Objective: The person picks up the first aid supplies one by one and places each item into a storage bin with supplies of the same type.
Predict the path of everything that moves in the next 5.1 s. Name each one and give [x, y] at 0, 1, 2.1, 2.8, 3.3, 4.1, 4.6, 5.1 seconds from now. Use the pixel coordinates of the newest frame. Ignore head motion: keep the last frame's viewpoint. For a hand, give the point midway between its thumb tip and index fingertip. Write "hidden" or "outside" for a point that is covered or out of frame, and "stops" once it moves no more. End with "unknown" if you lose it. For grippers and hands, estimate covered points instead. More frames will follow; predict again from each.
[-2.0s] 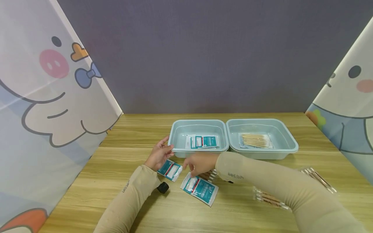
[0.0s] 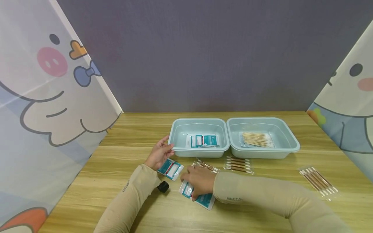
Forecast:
teal and white sachet: [197, 194] [198, 189] [197, 174] [194, 152] [192, 141] [190, 131] [192, 128] [196, 130]
right hand: [186, 196] [186, 186] [184, 168] [182, 144] [182, 131] [178, 123] [181, 122] [184, 126]

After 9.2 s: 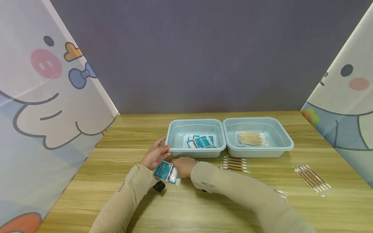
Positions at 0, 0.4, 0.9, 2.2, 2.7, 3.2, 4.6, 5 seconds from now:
teal and white sachet: [167, 173] [170, 176] [176, 179] [191, 157] [194, 139] [200, 130] [188, 135] [189, 136]
right hand: [175, 176] [176, 178] [182, 179] [201, 156] [203, 137] [211, 128] [195, 131] [194, 132]

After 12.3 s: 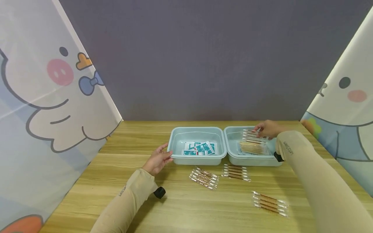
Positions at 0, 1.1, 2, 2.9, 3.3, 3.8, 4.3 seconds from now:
clear pack of brown iodine swabs: [254, 138] [247, 143] [248, 147] stops
right hand: [257, 136] [250, 141] [241, 137] [238, 160] [237, 172] [236, 178] [237, 178]

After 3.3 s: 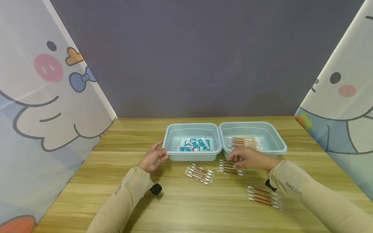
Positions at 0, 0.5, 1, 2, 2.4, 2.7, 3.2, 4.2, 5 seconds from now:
clear pack of brown iodine swabs: [230, 168] [230, 168] [230, 166] [231, 175] [231, 177] [231, 176] [231, 178] [233, 157] [239, 139]
right hand: [232, 167] [231, 173] [232, 173] [231, 177] [234, 182] [233, 180] [233, 176] [232, 157] [238, 133]

